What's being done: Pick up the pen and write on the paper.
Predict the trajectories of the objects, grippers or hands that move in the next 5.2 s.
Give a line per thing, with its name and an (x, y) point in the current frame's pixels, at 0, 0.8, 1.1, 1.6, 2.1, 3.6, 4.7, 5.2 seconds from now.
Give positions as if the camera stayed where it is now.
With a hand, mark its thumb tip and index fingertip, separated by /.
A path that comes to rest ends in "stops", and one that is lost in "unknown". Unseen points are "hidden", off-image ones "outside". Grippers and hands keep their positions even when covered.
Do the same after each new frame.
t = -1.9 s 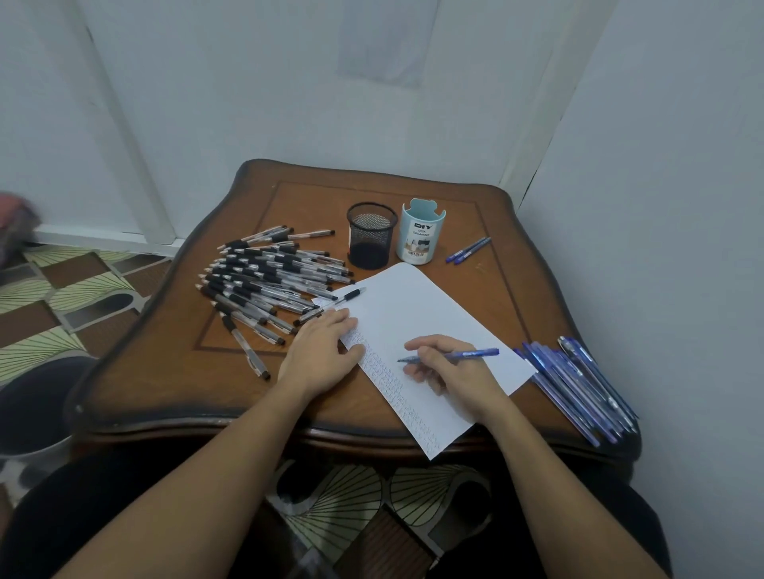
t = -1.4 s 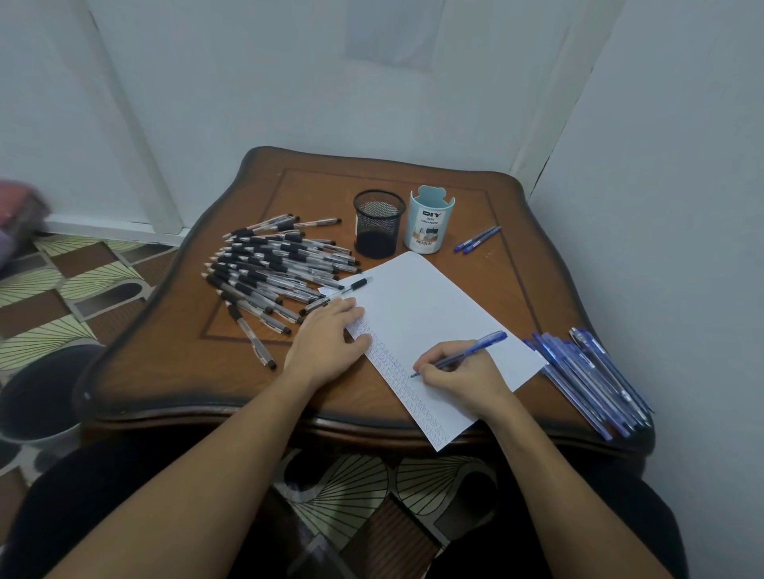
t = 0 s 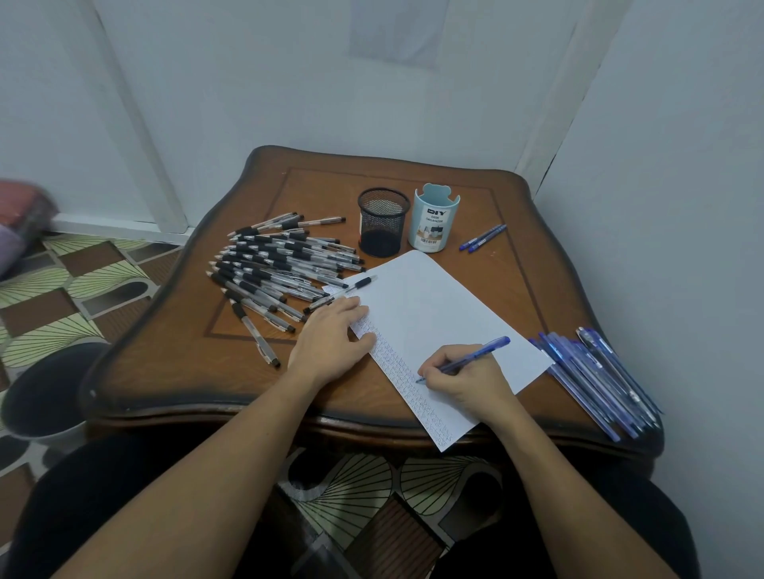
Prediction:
blue ballpoint pen: (463, 359) (468, 356) (479, 342) (464, 331) (460, 333) (595, 349) hidden hidden
right hand: (427, 373)/(423, 377) (430, 370)/(424, 375) (441, 336)/(436, 345) (462, 311)/(456, 296) (461, 320)/(446, 310) (584, 353)/(581, 334) (478, 249)/(476, 234) (468, 272)/(462, 275)

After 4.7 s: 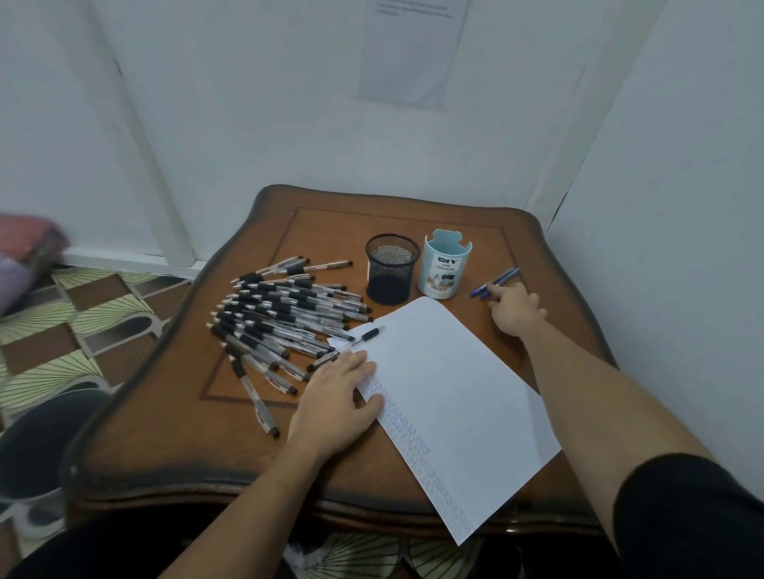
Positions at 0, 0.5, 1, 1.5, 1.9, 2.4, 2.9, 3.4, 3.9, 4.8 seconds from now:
blue ballpoint pen: (500, 284) (505, 299) (512, 320) (475, 384) (487, 426) (483, 440) (486, 440) (487, 440) (486, 440) (509, 412)
right hand: (492, 297)/(489, 280) (483, 324)/(476, 327) (487, 309)/(483, 302) (483, 357)/(449, 378) (437, 429)/(440, 436) (442, 446)/(448, 459) (445, 446)/(453, 460) (446, 443)/(454, 459) (446, 443)/(454, 457) (472, 399)/(466, 410)

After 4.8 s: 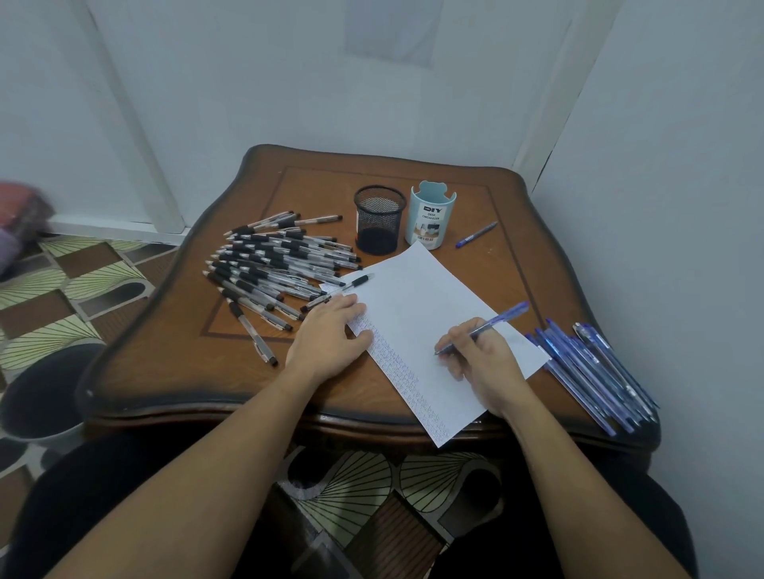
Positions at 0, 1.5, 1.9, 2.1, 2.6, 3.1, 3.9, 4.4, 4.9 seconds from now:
blue ballpoint pen: (482, 328) (562, 315) (606, 356) hidden hidden hidden hidden hidden hidden
blue ballpoint pen: (476, 235) (476, 235) (476, 235) (476, 235) (476, 235) (470, 250) (463, 310) (463, 337) (468, 357)
right hand: (451, 324)/(447, 336) (568, 333)/(559, 312) (600, 360)/(587, 342) (574, 319)/(570, 300) (465, 253)/(470, 229) (469, 244)/(468, 245) (467, 285)/(432, 307) (432, 353)/(427, 360) (430, 375)/(428, 376)

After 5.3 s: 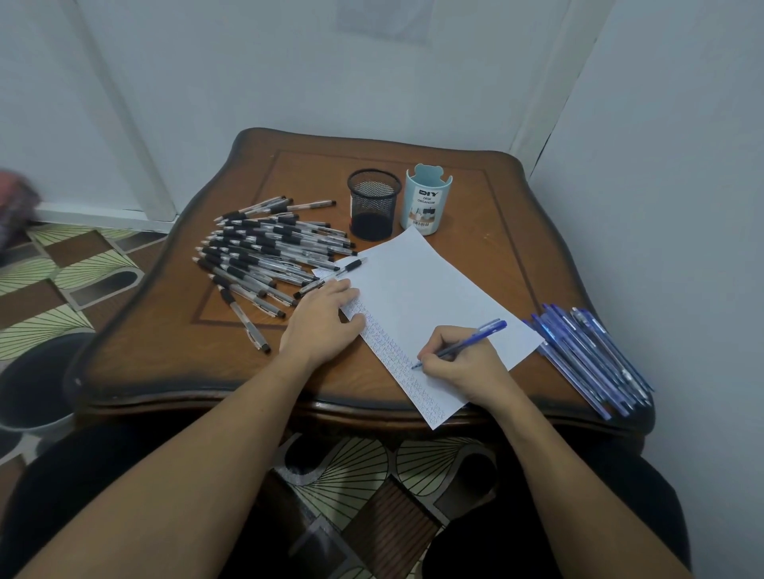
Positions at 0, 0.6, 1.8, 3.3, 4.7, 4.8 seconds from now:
blue ballpoint pen: (460, 345) (464, 343) (468, 341) (506, 295) hidden hidden
left hand: (363, 308)/(356, 281) (362, 308)/(356, 280) (362, 308)/(356, 280) (363, 308)/(356, 281) (367, 340)/(344, 293) (366, 336)/(343, 291)
right hand: (425, 362)/(424, 367) (427, 359)/(430, 366) (428, 356)/(430, 363) (495, 302)/(492, 276) (499, 310)/(497, 297) (450, 297)/(441, 290)

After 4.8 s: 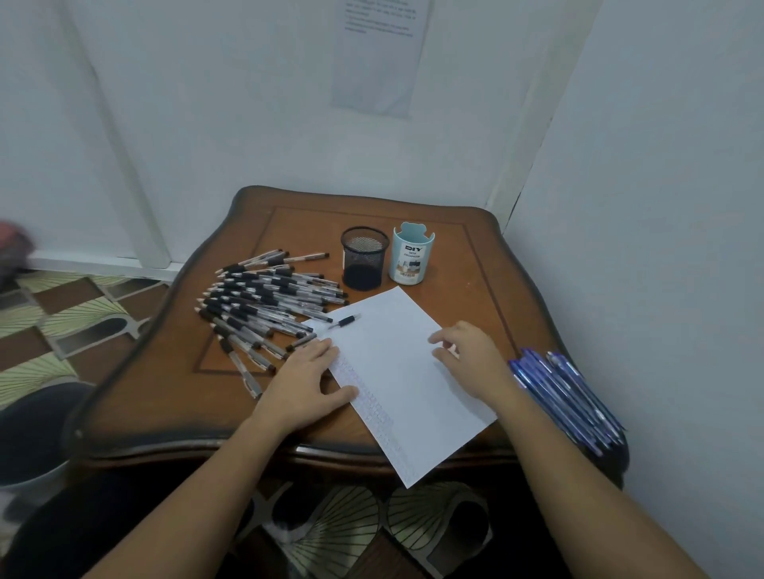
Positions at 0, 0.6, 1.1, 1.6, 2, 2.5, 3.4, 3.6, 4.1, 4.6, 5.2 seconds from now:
clear pen with black grip: (323, 332) (327, 333) (393, 296) (429, 324) (436, 330) (447, 387) (437, 401) (436, 403) (440, 402) stops
right hand: (436, 344)/(427, 337) (351, 324)/(350, 327) (404, 324)/(393, 293) (410, 347)/(442, 271) (417, 351)/(449, 282) (418, 373)/(410, 380) (406, 408)/(420, 417) (405, 409)/(422, 419) (408, 405)/(423, 417) (409, 408)/(427, 419) (413, 406)/(429, 416)

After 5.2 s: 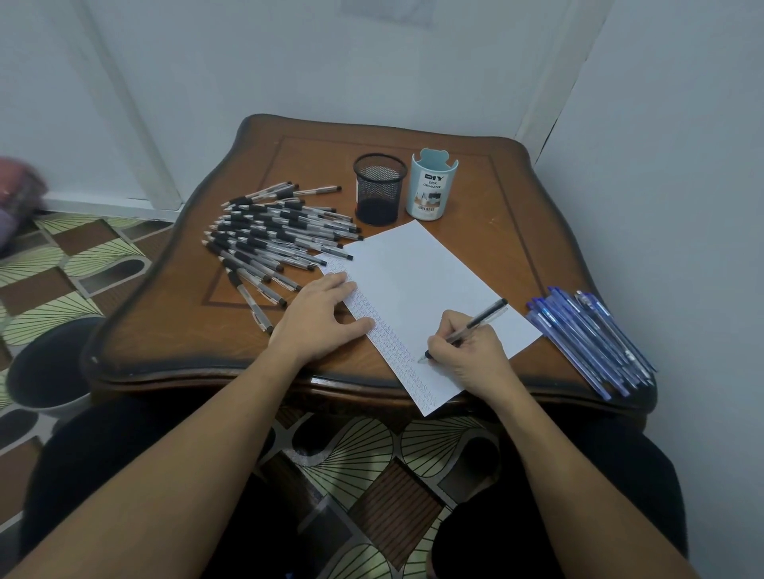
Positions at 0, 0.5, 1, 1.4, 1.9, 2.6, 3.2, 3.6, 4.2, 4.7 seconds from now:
clear pen with black grip: (464, 331) (481, 306) (467, 302) (460, 286) (464, 242) (459, 236) stops
clear pen with black grip: (325, 247) (325, 247) (325, 247) (325, 247) (325, 247) (319, 245) (448, 230) (468, 263) (462, 322) (455, 330)
right hand: (429, 341)/(447, 350) (449, 303)/(453, 308) (442, 307)/(469, 273) (445, 298)/(453, 273) (466, 256)/(465, 248) (334, 253)/(338, 253) (460, 185)/(456, 170) (483, 218)/(451, 230) (416, 331)/(414, 330) (417, 343)/(422, 346)

